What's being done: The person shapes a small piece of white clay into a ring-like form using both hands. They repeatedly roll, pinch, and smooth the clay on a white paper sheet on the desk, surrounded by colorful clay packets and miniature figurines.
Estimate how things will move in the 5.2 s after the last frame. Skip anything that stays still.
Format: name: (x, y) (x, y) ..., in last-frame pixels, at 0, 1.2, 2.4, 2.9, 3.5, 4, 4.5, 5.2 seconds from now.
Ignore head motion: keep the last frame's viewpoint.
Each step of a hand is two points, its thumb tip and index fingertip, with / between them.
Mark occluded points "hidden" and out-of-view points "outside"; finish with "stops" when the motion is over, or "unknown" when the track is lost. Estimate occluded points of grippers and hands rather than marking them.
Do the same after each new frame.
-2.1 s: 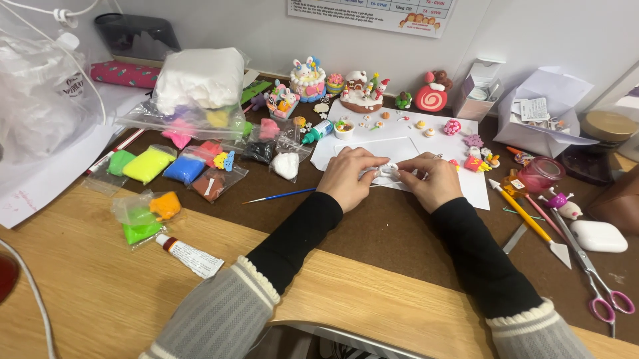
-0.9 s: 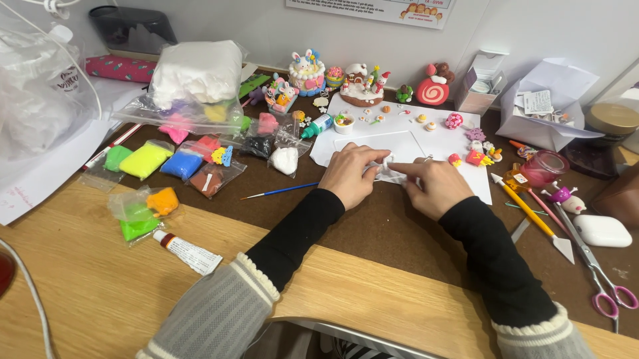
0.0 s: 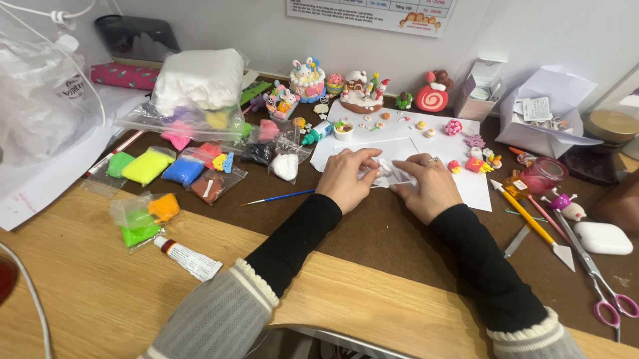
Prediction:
left hand: (376, 173)/(381, 157) (372, 173)/(374, 169) (368, 169)/(367, 171) (369, 169)/(372, 170) (384, 191)/(389, 177) (381, 187)/(385, 172) (391, 190)/(389, 170) (387, 186)/(389, 168)
right hand: (398, 187)/(395, 165) (403, 179)/(394, 161) (401, 187)/(394, 172) (391, 185)/(384, 174) (405, 182)/(394, 168) (409, 182)/(396, 165) (411, 184)/(399, 168) (418, 181)/(407, 165)

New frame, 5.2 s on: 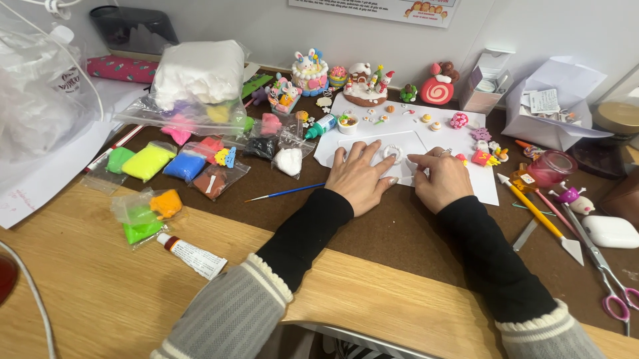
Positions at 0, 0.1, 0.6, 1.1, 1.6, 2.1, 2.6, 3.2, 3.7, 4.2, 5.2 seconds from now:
left hand: (391, 179)/(392, 161) (391, 178)/(392, 164) (391, 180)/(390, 166) (392, 179)/(392, 164) (392, 179)/(392, 164) (392, 177)/(392, 164) (391, 175)/(388, 165) (389, 176)/(386, 169) (389, 173)/(391, 163) (376, 161)/(387, 140) (385, 159)/(386, 152)
right hand: (422, 173)/(410, 157) (423, 173)/(411, 157) (424, 172)/(412, 157) (423, 173)/(412, 159) (425, 173)/(413, 158) (425, 172)/(414, 157) (425, 171)/(413, 156) (414, 177)/(394, 154) (416, 179)/(394, 152) (418, 179)/(392, 153) (418, 192)/(390, 166)

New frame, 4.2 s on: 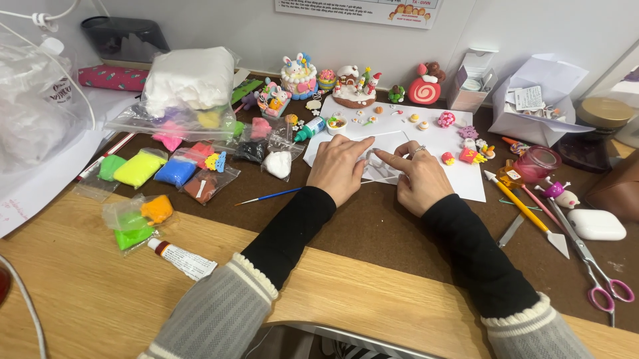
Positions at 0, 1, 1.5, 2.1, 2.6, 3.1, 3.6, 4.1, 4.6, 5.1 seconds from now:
left hand: (363, 162)/(373, 141) (371, 160)/(372, 152) (375, 155)/(372, 158) (375, 156)/(372, 160) (373, 154)/(371, 159) (372, 156)/(369, 160) (370, 152)/(367, 156) (354, 136)/(353, 141) (355, 142)/(354, 146) (365, 149)/(363, 148)
right hand: (405, 178)/(379, 154) (405, 191)/(377, 167) (403, 188)/(377, 167) (403, 187)/(376, 167) (412, 188)/(377, 162) (402, 183)/(374, 165) (438, 162)/(414, 158) (410, 182)/(377, 167) (398, 178)/(374, 170) (396, 176)/(378, 173)

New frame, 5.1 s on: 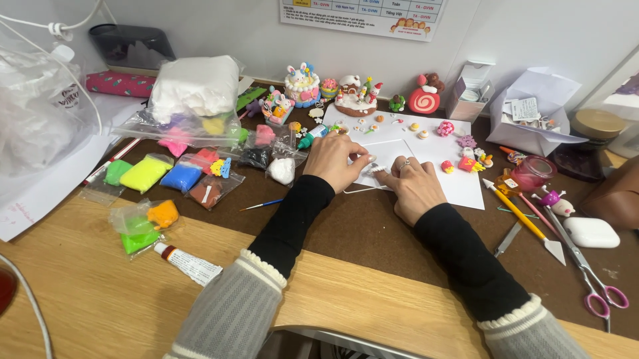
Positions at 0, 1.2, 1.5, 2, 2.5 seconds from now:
left hand: (367, 157)/(365, 156) (367, 163)/(366, 166) (368, 164)/(366, 163) (364, 166)/(363, 164) (362, 169)/(363, 166)
right hand: (397, 183)/(379, 181) (413, 192)/(387, 167) stops

